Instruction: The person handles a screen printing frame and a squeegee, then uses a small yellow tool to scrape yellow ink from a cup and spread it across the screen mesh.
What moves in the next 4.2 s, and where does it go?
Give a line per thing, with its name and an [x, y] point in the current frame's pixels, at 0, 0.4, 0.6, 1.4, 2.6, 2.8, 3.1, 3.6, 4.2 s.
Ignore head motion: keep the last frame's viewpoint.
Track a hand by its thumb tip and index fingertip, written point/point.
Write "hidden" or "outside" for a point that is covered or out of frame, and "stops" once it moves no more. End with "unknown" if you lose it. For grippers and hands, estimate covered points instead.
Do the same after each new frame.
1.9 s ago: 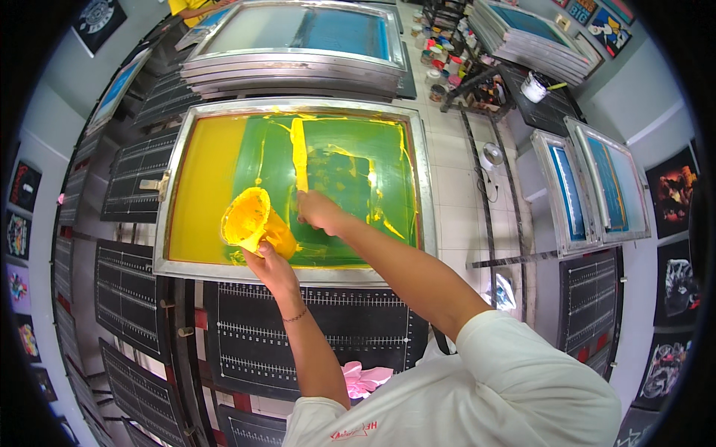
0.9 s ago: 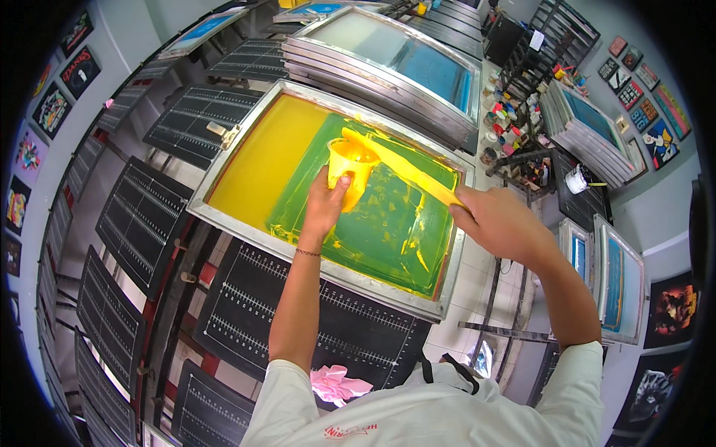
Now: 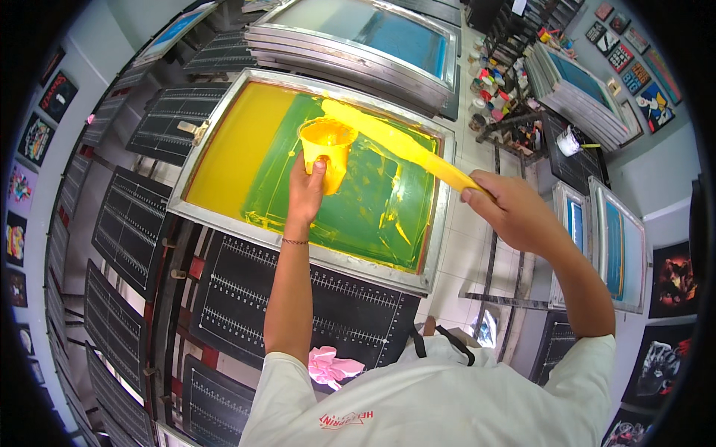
yellow ink cup: [328, 151] [325, 153] [329, 156] [328, 154] [309, 248] [304, 254] [298, 263] [293, 272] [292, 273]
long yellow spatula: [408, 149] [425, 176] [437, 179] [424, 134] [358, 140] [349, 146] [332, 167] [312, 208] [307, 237]
left hand: [322, 155]/[323, 148] [322, 160]/[321, 150] [324, 161]/[324, 154] [329, 156]/[320, 157] [316, 268]/[304, 250] [310, 274]/[300, 256] [306, 284]/[296, 264] [298, 291]/[289, 270] [296, 292]/[286, 268]
right hand: [468, 198]/[475, 203] [487, 205]/[489, 231] [503, 211]/[505, 235] [487, 151]/[494, 155] [386, 162]/[396, 166] [379, 169]/[390, 175] [366, 189]/[377, 194] [351, 226]/[363, 227] [349, 249]/[361, 252]

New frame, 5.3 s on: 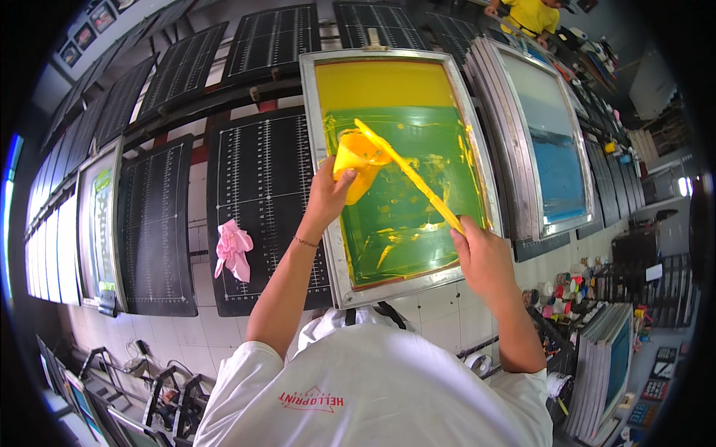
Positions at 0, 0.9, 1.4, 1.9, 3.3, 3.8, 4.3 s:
yellow ink cup: [360, 162] [350, 154] [323, 173] [322, 184] [390, 151] [418, 167] [397, 161]
long yellow spatula: [412, 175] [506, 213] [482, 226] [464, 180] [464, 198] [480, 187] [461, 218]
left hand: [353, 168]/[345, 166] [335, 156]/[349, 155] [307, 180]/[322, 173] [307, 193]/[322, 185] [379, 151]/[384, 144] [408, 172]/[408, 160] [391, 164]/[392, 157]
right hand: [453, 234]/[459, 228] [520, 259]/[510, 269] [484, 263]/[480, 272] [462, 213]/[461, 228] [509, 268]/[515, 238] [507, 256]/[488, 254] [500, 274]/[483, 288]

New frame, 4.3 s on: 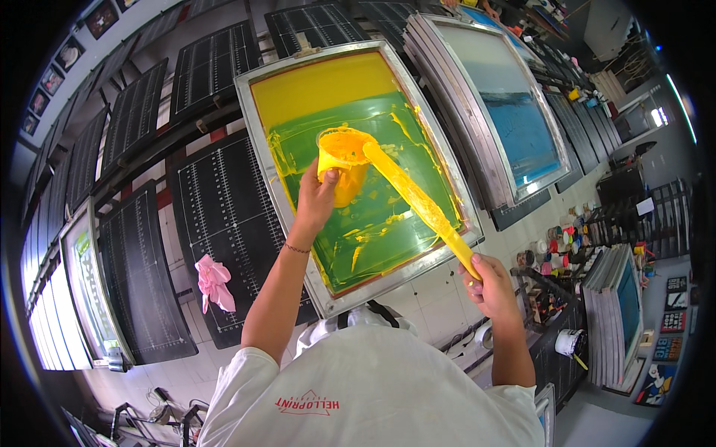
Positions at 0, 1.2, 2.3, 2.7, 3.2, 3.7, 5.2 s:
yellow ink cup: [345, 162] [273, 193] [263, 274] [262, 268] [263, 274] [316, 228] [520, 211]
long yellow spatula: [423, 205] [452, 216] [325, 157] [350, 212] [372, 256] [414, 185] [542, 153]
left hand: [337, 168]/[340, 158] [260, 204]/[276, 189] [262, 297]/[260, 273] [259, 292]/[257, 264] [260, 297]/[258, 269] [315, 247]/[302, 228] [514, 211]/[516, 205]
right hand: [476, 253]/[461, 271] [478, 258]/[470, 265] [368, 166]/[376, 161] [398, 214]/[404, 206] [418, 244]/[423, 234] [491, 176]/[492, 179] [647, 336]/[649, 311]

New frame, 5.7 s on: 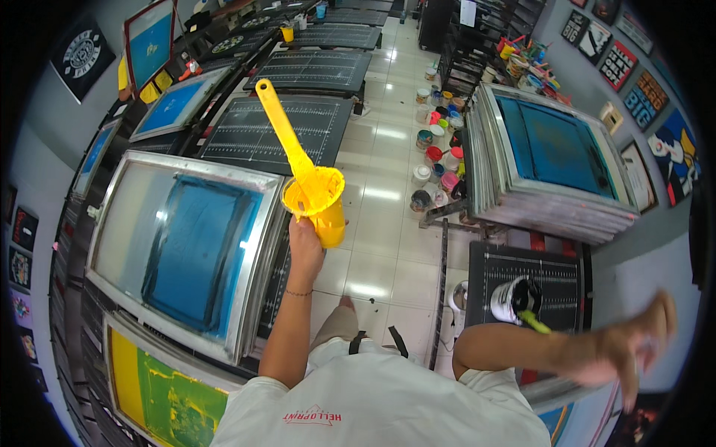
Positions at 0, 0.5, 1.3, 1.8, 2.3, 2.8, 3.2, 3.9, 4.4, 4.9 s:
yellow ink cup: [318, 203] [363, 58] [430, 18] [462, 25] [481, 35] [512, 47] [518, 55] [518, 54] [517, 53] [508, 40]
long yellow spatula: [288, 139] [353, 17] outside [469, 11] [489, 24] [519, 40] [526, 48] [526, 47] [526, 46] [519, 37]
left hand: [298, 216]/[320, 199] [351, 71]/[360, 75] [414, 28]/[421, 37] [448, 23]/[460, 35] [426, 42]/[430, 54] [408, 45]/[409, 55] [408, 47]/[409, 57] [409, 47]/[409, 57] [407, 48]/[408, 58] [412, 45]/[413, 55]
right hand: [649, 363]/[653, 344] [603, 96]/[584, 64] [418, 28]/[434, 23] [454, 33]/[465, 36] [477, 39]/[487, 43] [510, 47]/[518, 52] [516, 55]/[523, 60] [515, 55]/[522, 60] [513, 53]/[522, 60] [495, 39]/[501, 47]

